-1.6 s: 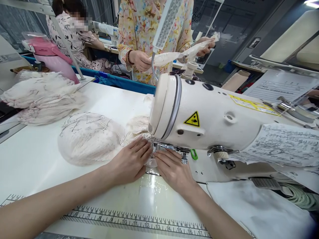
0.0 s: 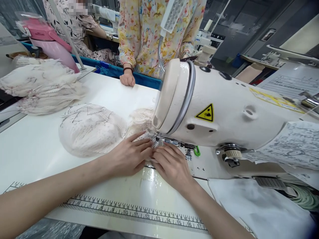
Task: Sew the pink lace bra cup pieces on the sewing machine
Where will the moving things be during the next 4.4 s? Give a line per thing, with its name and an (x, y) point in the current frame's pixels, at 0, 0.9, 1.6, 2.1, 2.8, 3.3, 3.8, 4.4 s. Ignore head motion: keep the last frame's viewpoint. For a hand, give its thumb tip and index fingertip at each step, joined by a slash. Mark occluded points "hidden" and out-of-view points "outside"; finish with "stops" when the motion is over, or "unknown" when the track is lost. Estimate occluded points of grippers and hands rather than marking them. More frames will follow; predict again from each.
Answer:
pale pink lace bra cup piece: (147, 138) (147, 141) (147, 140) (148, 137) (148, 135) (145, 134) (145, 132) (144, 131)
left hand: (146, 156)/(153, 153) (145, 163)/(157, 148) (143, 158)/(156, 147) (148, 161)/(157, 147) (151, 162)/(159, 148) (148, 154)/(152, 151) (146, 153)/(154, 147) (149, 154)/(155, 146)
right hand: (157, 156)/(153, 158) (152, 165)/(147, 168) (152, 163)/(148, 167) (160, 159)/(154, 162) (164, 153)/(160, 155) (157, 159)/(152, 157) (159, 158)/(155, 154) (160, 156)/(157, 150)

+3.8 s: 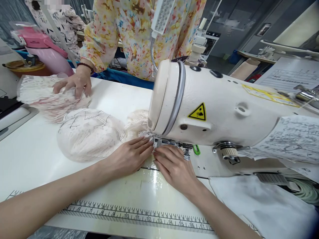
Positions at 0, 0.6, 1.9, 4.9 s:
right hand: (158, 159)/(154, 155) (159, 157)/(156, 151) (158, 154)/(156, 146) unknown

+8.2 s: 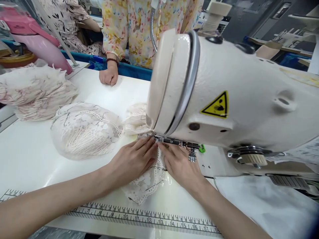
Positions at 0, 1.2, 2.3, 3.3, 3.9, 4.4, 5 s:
pale pink lace bra cup piece: (146, 171) (145, 162) (149, 155) (147, 146) (144, 140) (144, 137) (145, 136)
left hand: (156, 157)/(158, 146) (148, 196)/(147, 190) (147, 164)/(148, 169) (149, 167)/(156, 161) (137, 161)/(150, 154) (140, 158)/(149, 152) (145, 160)/(157, 147)
right hand: (168, 153)/(160, 145) (174, 162)/(162, 167) (163, 166)/(158, 167) (163, 164)/(158, 163) (157, 160)/(151, 162) (159, 157)/(153, 158) (165, 154)/(158, 152)

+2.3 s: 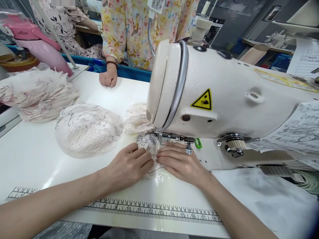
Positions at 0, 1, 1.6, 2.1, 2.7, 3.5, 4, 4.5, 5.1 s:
pale pink lace bra cup piece: (149, 153) (148, 145) (145, 140) (145, 137) (145, 136) (144, 135) (143, 132) stops
left hand: (148, 159)/(148, 164) (149, 162)/(155, 157) (138, 157)/(150, 150) (140, 154)/(149, 149) (145, 156)/(157, 144) (142, 152)/(155, 146) (140, 150)/(153, 144) (145, 153)/(154, 141) (149, 155)/(155, 142)
right hand: (162, 160)/(158, 162) (163, 158)/(158, 158) (156, 155)/(151, 158) (159, 153)/(153, 154) (164, 150)/(158, 148) (164, 148)/(156, 147) (158, 152)/(151, 154) (161, 151)/(153, 152) (164, 148)/(159, 148)

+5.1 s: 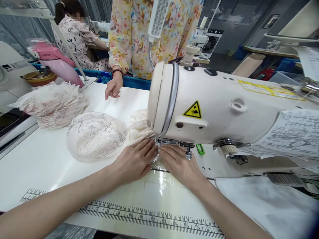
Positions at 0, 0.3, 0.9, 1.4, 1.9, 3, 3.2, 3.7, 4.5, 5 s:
pale pink lace bra cup piece: (145, 137) (145, 137) (146, 136) (142, 131) (142, 130) (143, 132) (142, 131) stops
left hand: (151, 161)/(158, 148) (153, 160)/(159, 148) (150, 158)/(158, 150) (149, 157)/(156, 148) (149, 157)/(156, 149) (149, 156)/(158, 148) (149, 154)/(157, 147) (153, 154)/(157, 146) (152, 152)/(158, 145) (154, 154)/(156, 146)
right hand: (166, 154)/(161, 154) (169, 151)/(164, 153) (168, 154)/(158, 153) (164, 158)/(152, 158) (155, 156)/(154, 156) (163, 155)/(155, 159) (162, 154)/(156, 158) (162, 152)/(157, 155) (164, 148)/(159, 149) (159, 157)/(158, 149)

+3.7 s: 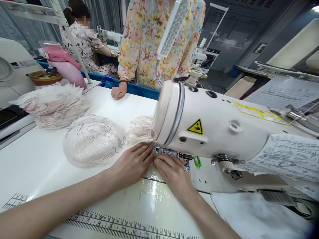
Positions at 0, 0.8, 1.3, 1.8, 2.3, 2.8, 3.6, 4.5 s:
pale pink lace bra cup piece: (94, 140) (94, 140) (94, 140) (94, 140) (94, 140) (93, 137) (141, 191) (140, 195)
left hand: (150, 162)/(155, 154) (149, 161)/(155, 153) (151, 163)/(154, 154) (152, 162)/(153, 152) (153, 162)/(154, 149) (106, 142)/(110, 142) (151, 197)/(150, 193) (144, 171)/(144, 169)
right hand: (159, 161)/(155, 164) (162, 157)/(157, 158) (156, 166)/(156, 158) (154, 165)/(155, 155) (163, 162)/(160, 161) (166, 167)/(160, 162) (167, 172)/(154, 174) (163, 175)/(152, 176)

